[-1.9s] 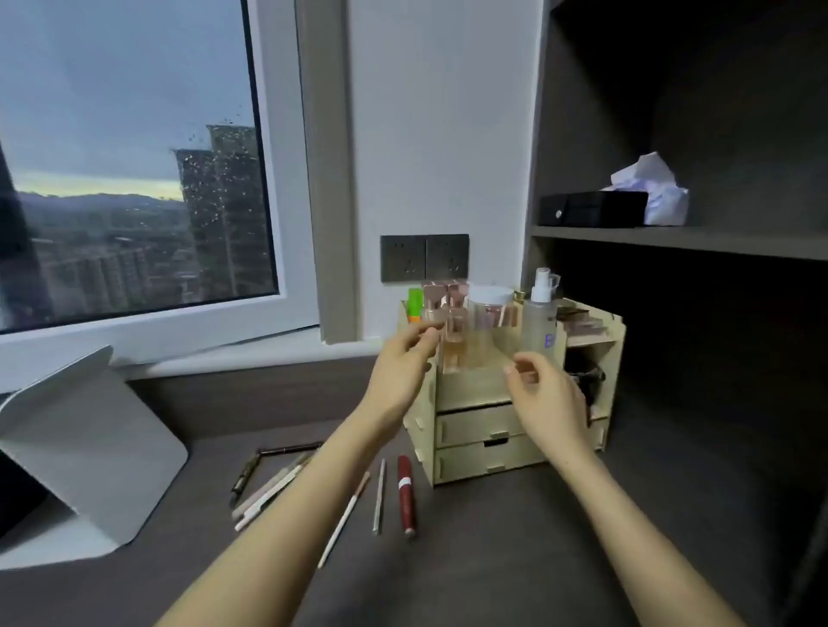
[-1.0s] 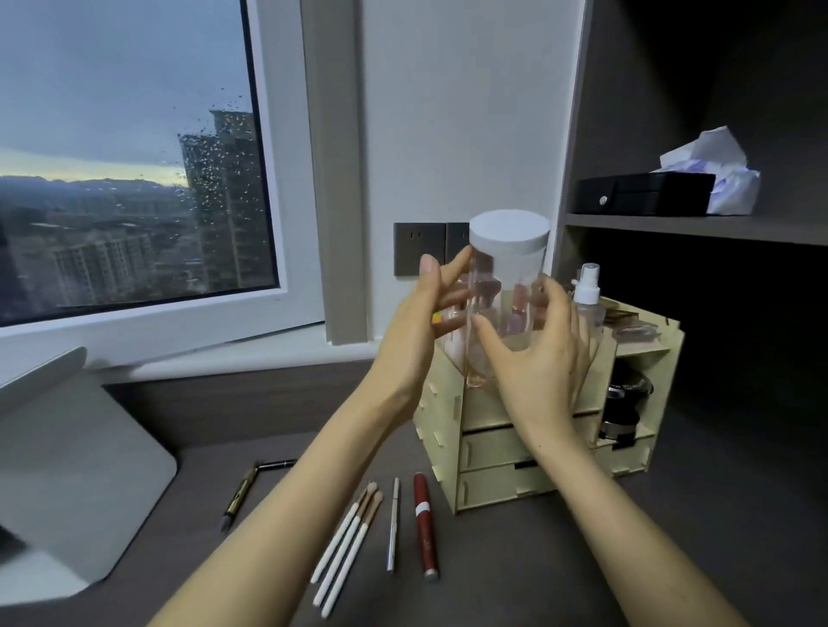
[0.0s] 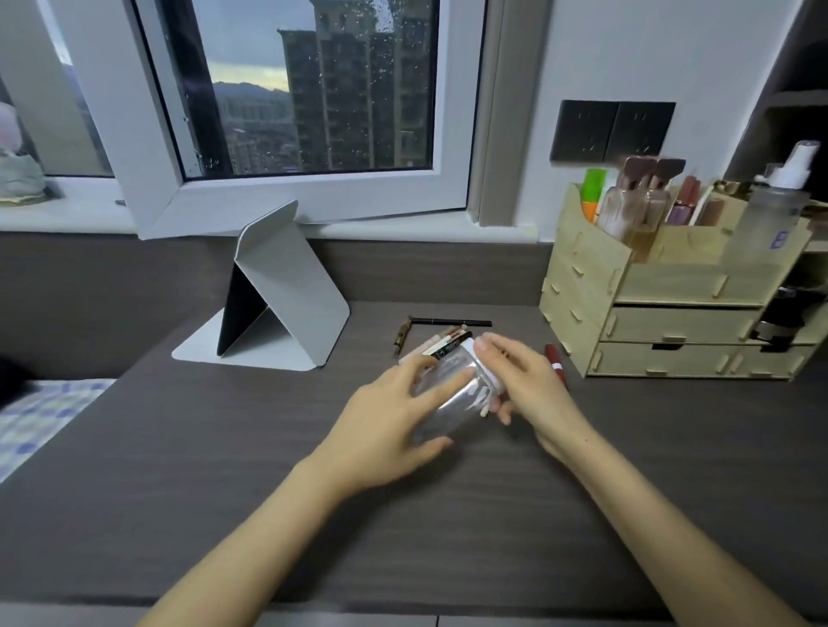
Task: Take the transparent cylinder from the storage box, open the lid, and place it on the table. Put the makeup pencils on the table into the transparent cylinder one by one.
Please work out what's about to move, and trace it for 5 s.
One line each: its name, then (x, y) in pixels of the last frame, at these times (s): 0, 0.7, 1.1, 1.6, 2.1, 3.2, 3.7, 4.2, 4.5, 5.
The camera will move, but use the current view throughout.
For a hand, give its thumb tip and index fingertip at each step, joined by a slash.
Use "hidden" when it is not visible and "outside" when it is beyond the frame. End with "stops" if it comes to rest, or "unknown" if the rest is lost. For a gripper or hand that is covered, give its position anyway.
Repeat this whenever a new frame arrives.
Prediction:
transparent plastic cylinder: (442, 398) (445, 419) (407, 370) (388, 338) (385, 343) (397, 356) (381, 346) (382, 350) (384, 351) (375, 342)
round white lid: (483, 366) (495, 400) (523, 440) (514, 450) stops
thick red makeup pen: (556, 365) (556, 365) (556, 365) (556, 365) (559, 365) (397, 376) (383, 366) (385, 369) (385, 368) (377, 357)
thin silver makeup pencil: (532, 368) (532, 368) (532, 368) (532, 368) (532, 368) (532, 368) (530, 345) (393, 361) (384, 375) (372, 366)
slim black makeup pencil: (452, 322) (452, 322) (452, 322) (452, 322) (452, 322) (452, 322) (452, 322) (452, 322) (452, 322) (434, 320)
left hand: (449, 439)/(468, 363) (446, 452)/(467, 375) (425, 395)/(401, 316) (413, 359)/(363, 295) (405, 377)/(369, 309) (395, 385)/(380, 322) (387, 380)/(363, 316) (386, 384)/(365, 318) (383, 382)/(369, 320) (374, 379)/(351, 317)
right hand: (476, 337)/(471, 343) (494, 429)/(469, 372) (517, 473)/(528, 424) (556, 366)/(562, 376) (554, 346)/(562, 345) (462, 329)/(429, 348) (524, 334)/(531, 325) (419, 330)/(409, 341) (417, 338)/(407, 360) (441, 311)/(439, 315)

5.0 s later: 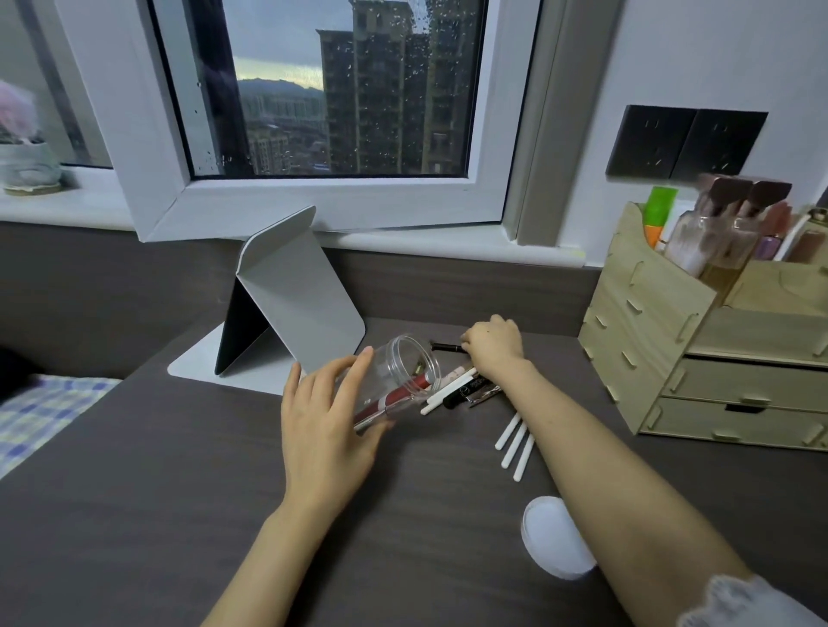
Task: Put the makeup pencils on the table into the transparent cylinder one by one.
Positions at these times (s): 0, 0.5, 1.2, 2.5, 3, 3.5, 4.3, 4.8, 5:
transparent plastic cylinder: (391, 380) (387, 379) (400, 395) (401, 392) (401, 397) (382, 380) (393, 383) (403, 401) (391, 390)
thick red makeup pen: (392, 398) (391, 395) (403, 416) (404, 410) (401, 418) (390, 394) (397, 397) (413, 418) (397, 404)
slim black makeup pencil: (459, 348) (503, 287) (407, 412) hidden hidden hidden hidden hidden hidden
champagne makeup pen: (485, 396) (485, 396) hidden (465, 375) (414, 409) hidden hidden hidden hidden
thick black makeup pen: (466, 390) (466, 390) (466, 390) (466, 390) (464, 392) (463, 393) (513, 357) (418, 401) (394, 408)
left hand: (387, 422)/(365, 350) (388, 420)/(364, 346) (395, 427)/(383, 356) (393, 430)/(379, 355) (394, 433)/(385, 358) (385, 423)/(357, 347) (389, 427)/(363, 351) (397, 432)/(386, 359) (388, 427)/(372, 353)
right hand: (468, 338)/(465, 342) (505, 282)/(512, 280) (437, 388)/(424, 382) (493, 371)/(491, 364) (430, 390)/(430, 389) (486, 406)/(470, 397) (534, 346)/(540, 384) (447, 374)/(421, 374) (433, 378)/(407, 360)

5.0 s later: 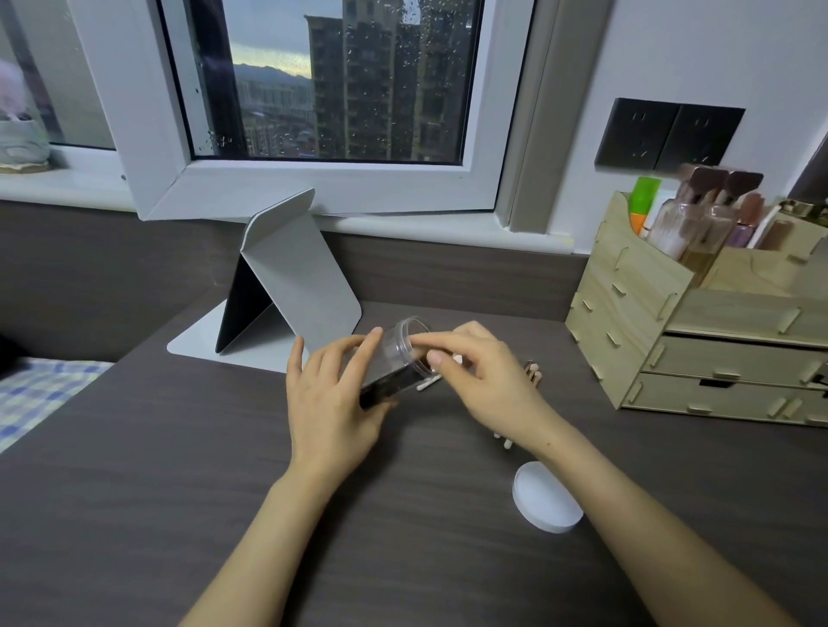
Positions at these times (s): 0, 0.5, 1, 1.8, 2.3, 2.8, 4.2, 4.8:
transparent plastic cylinder: (391, 363) (352, 337) (358, 338) (416, 379) (396, 361) (372, 344) (407, 374) (384, 353)
thick red makeup pen: (398, 374) (362, 343) (368, 347) hidden hidden (389, 342) (423, 382) (397, 359)
thick black makeup pen: (395, 380) (350, 361) (355, 364) (407, 403) (391, 384) hidden hidden hidden
gold and dark makeup brush: hidden (415, 350) (422, 298) (455, 373) (398, 371) (368, 351) (399, 384) (379, 363)
pale pink makeup pencil: (434, 361) (434, 361) (434, 361) (447, 356) (452, 353) (434, 343) (423, 363) hidden
left hand: (388, 400)/(374, 328) (361, 380)/(319, 312) (366, 381)/(326, 315) (408, 409)/(403, 339) (392, 400)/(373, 326) (392, 380)/(345, 314) (406, 407)/(395, 331) (390, 398)/(362, 324)
right hand: (433, 350)/(408, 333) (431, 329)/(410, 319) (438, 311)/(440, 312) (453, 378)/(473, 368) (478, 334)/(467, 331) (464, 327)/(459, 328) (437, 348)/(428, 342) (503, 354)/(493, 345)

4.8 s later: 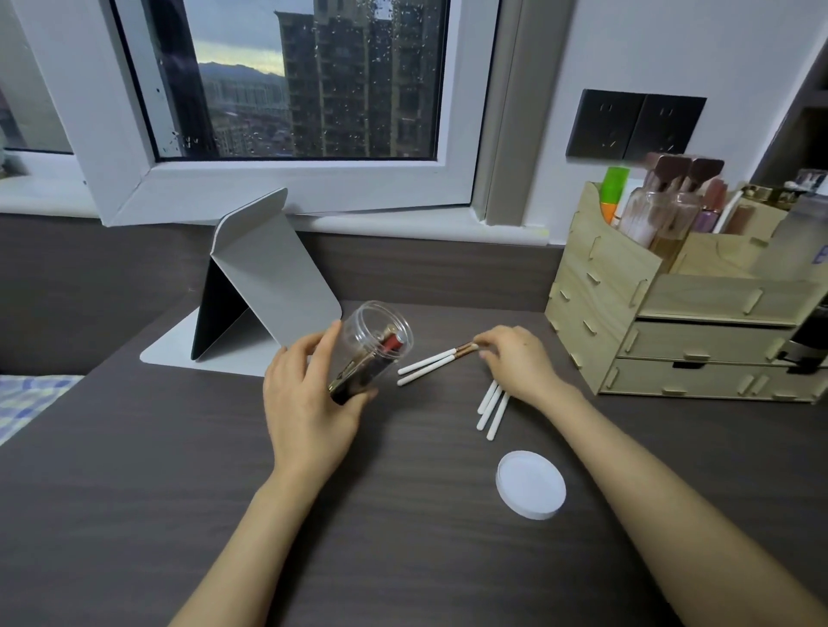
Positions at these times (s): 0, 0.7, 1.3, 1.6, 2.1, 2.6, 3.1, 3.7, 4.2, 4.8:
transparent plastic cylinder: (364, 352) (362, 353) (390, 373) (374, 358) (373, 354) (382, 362) (382, 362) (377, 357) (384, 364) (378, 362)
thick red makeup pen: (376, 357) (376, 355) hidden hidden hidden hidden hidden (393, 366) hidden hidden
white makeup brush: (435, 359) (454, 334) (396, 379) (375, 366) hidden hidden hidden hidden hidden hidden
white makeup brush: (435, 367) (435, 367) (443, 356) (447, 352) (447, 309) (430, 356) (379, 367) (371, 365) hidden hidden
white makeup brush: (499, 412) (499, 412) (499, 412) (499, 412) (499, 412) (499, 412) (499, 412) (510, 410) (450, 358) (382, 373)
left hand: (372, 396)/(339, 323) (369, 395)/(338, 321) (387, 404)/(377, 335) (377, 399)/(351, 325) (374, 398)/(345, 324) (380, 402)/(360, 327) (380, 401)/(358, 328) (382, 400)/(354, 327) (384, 405)/(364, 330) (381, 401)/(357, 327)
right hand: (483, 346)/(473, 338) (501, 333)/(496, 338) (427, 352)/(414, 360) (475, 342)/(463, 332) (500, 315)/(495, 318) (500, 346)/(493, 353) (459, 335)/(437, 322) (543, 400)/(540, 403) (501, 357)/(490, 357) (427, 336)/(407, 319)

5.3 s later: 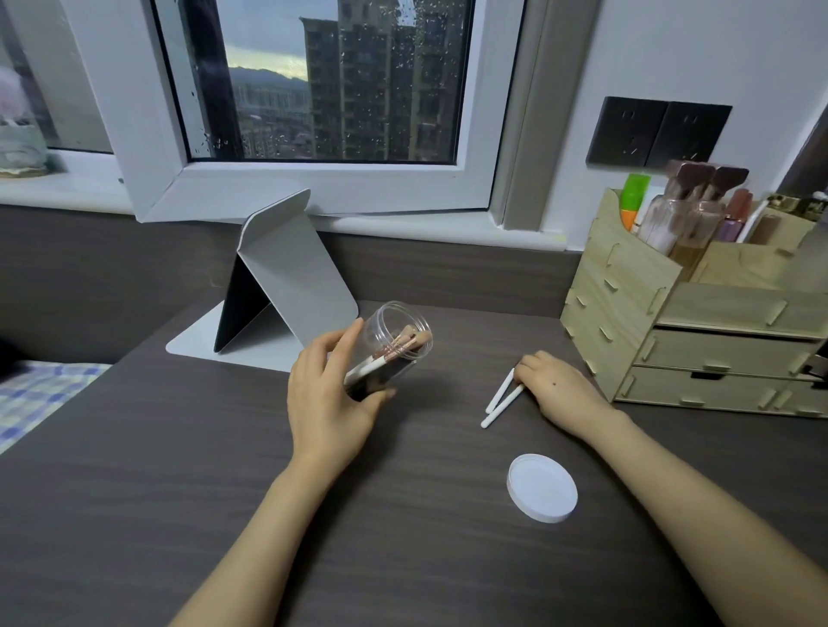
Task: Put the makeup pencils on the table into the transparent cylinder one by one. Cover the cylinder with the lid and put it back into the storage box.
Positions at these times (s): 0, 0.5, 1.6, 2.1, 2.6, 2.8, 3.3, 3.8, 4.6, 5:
transparent plastic cylinder: (386, 350) (391, 353) (383, 350) (380, 348) (401, 363) (396, 361) (382, 349) (398, 378) (419, 414) (430, 418)
round white lid: (542, 487) (542, 487) (542, 487) (542, 487) (542, 487) (542, 487) (542, 487) (505, 300) (432, 335) (436, 333)
thick red makeup pen: hidden hidden (401, 356) hidden hidden hidden (401, 346) (421, 369) (443, 419) (451, 429)
thick black makeup pen: hidden hidden hidden hidden hidden hidden hidden (399, 389) (417, 420) (421, 427)
white makeup brush: (506, 403) (512, 354) (380, 356) hidden hidden hidden hidden hidden hidden hidden
white makeup brush: (501, 390) (501, 390) (501, 390) (495, 308) (404, 330) (393, 348) hidden hidden hidden hidden
left hand: (391, 393)/(360, 320) (395, 394)/(366, 322) (394, 395)/(359, 321) (394, 390)/(355, 317) (401, 402)/(377, 325) (400, 401)/(374, 325) (403, 388)/(358, 318) (425, 401)/(385, 336) (442, 433)/(416, 352) (450, 435)/(425, 359)
right hand: (533, 380)/(525, 385) (559, 351)/(559, 356) (508, 352)/(489, 337) (529, 334)/(527, 334) (433, 309)/(423, 311) (429, 307)/(417, 309) (519, 503)/(499, 429) (530, 299)/(527, 308) (440, 355)/(455, 323) (435, 356)/(461, 324)

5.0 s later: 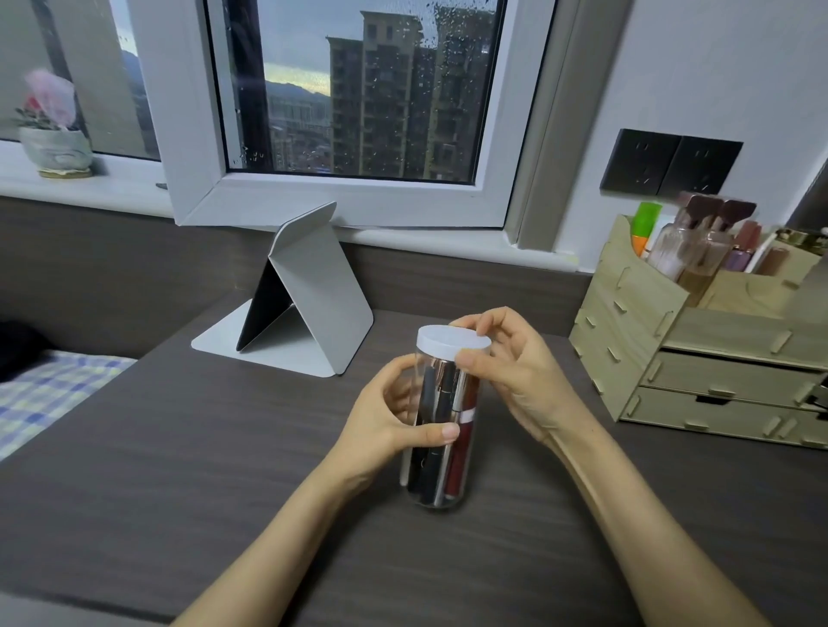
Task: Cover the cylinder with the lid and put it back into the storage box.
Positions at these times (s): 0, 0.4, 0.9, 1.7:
transparent plastic cylinder: (442, 421) (451, 417) (471, 417) (799, 248)
round white lid: (453, 341) (481, 358) (498, 353) outside
thick black makeup pen: (433, 429) (456, 430) (474, 438) (788, 271)
left hand: (460, 439)/(439, 367) (480, 450)/(456, 361) (504, 452)/(480, 360) (721, 288)/(777, 187)
right hand: (452, 362)/(476, 334) (452, 372)/(435, 333) (472, 362)/(474, 331) (792, 222)/outside

